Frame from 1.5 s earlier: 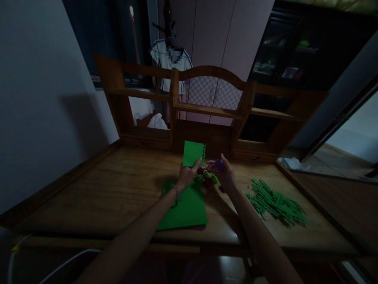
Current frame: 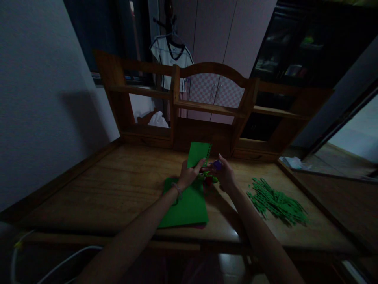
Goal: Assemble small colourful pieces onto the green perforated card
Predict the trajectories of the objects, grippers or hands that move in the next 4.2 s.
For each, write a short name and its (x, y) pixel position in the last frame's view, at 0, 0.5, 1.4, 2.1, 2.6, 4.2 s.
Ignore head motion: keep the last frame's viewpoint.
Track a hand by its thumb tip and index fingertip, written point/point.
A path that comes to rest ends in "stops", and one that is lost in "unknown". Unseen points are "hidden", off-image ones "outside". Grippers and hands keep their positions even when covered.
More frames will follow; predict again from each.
green perforated card: (199, 154) (199, 155) (204, 157) (205, 162) stops
purple craft punch: (217, 165) (212, 163) (220, 159) (218, 160) (218, 159) (227, 157)
left hand: (200, 168)/(203, 160) (204, 164)/(205, 161) (208, 166)/(208, 165) (211, 171)/(212, 165) (211, 171)/(212, 164) (208, 173)/(211, 171)
right hand: (221, 156)/(213, 164) (217, 158)/(211, 161) (226, 155)/(218, 158) (224, 155)/(217, 159) (225, 155)/(217, 159) (234, 152)/(226, 155)

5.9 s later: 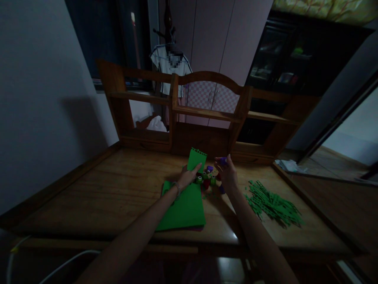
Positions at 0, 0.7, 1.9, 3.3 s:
green perforated card: (196, 162) (188, 159) stops
purple craft punch: (223, 161) (211, 163) (210, 169) (210, 169)
right hand: (230, 157)/(221, 160) (208, 168)/(210, 161) (209, 171)/(209, 171) (208, 171)/(209, 169)

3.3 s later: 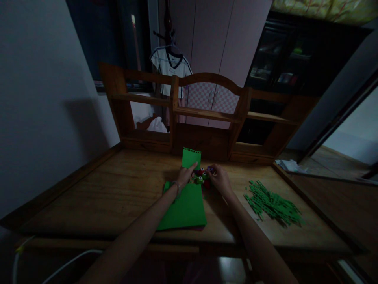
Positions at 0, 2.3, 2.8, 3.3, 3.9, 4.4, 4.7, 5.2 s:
green perforated card: (191, 159) hidden (192, 159) (196, 162) (197, 163) (198, 163) (199, 164) (201, 166)
purple craft punch: (211, 170) (196, 170) hidden hidden hidden hidden hidden hidden
purple craft punch: hidden (221, 187) (212, 156) (208, 163) stops
right hand: (209, 171)/(209, 169) (222, 190)/(226, 190) (213, 160)/(214, 158) (209, 169)/(209, 162) (209, 169)/(209, 163) (207, 172)/(207, 164) (209, 169)/(208, 162) (212, 166)/(209, 164)

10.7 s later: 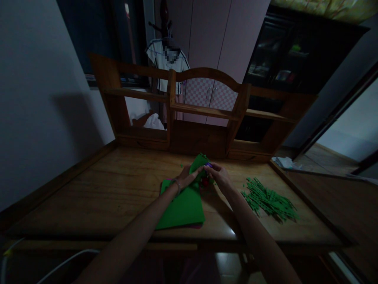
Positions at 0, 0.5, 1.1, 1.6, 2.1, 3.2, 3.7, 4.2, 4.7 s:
purple craft punch: (209, 166) (205, 167) (215, 163) (218, 164) stops
left hand: (204, 168)/(205, 168) (201, 163)/(203, 169) (200, 163)/(200, 170) (201, 163)/(201, 169) (201, 164)/(201, 170) (201, 163)/(201, 169) (200, 163)/(199, 173) stops
right hand: (207, 168)/(207, 166) (205, 169)/(204, 168) (220, 158)/(211, 164) (221, 159)/(214, 164) (222, 158)/(216, 168) stops

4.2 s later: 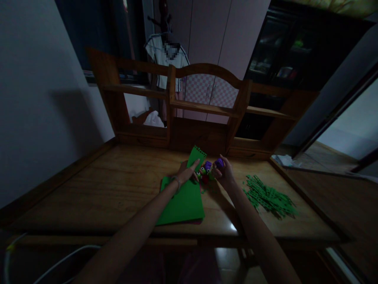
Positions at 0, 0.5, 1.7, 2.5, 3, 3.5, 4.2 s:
green perforated card: (196, 158) (195, 157) (174, 151) (173, 153) (182, 151) (184, 152) (188, 154)
left hand: (200, 161)/(201, 173) (199, 160)/(201, 172) (177, 151)/(186, 157) (175, 152)/(180, 156) (186, 151)/(191, 154) (187, 153)/(192, 159) (190, 156)/(193, 161)

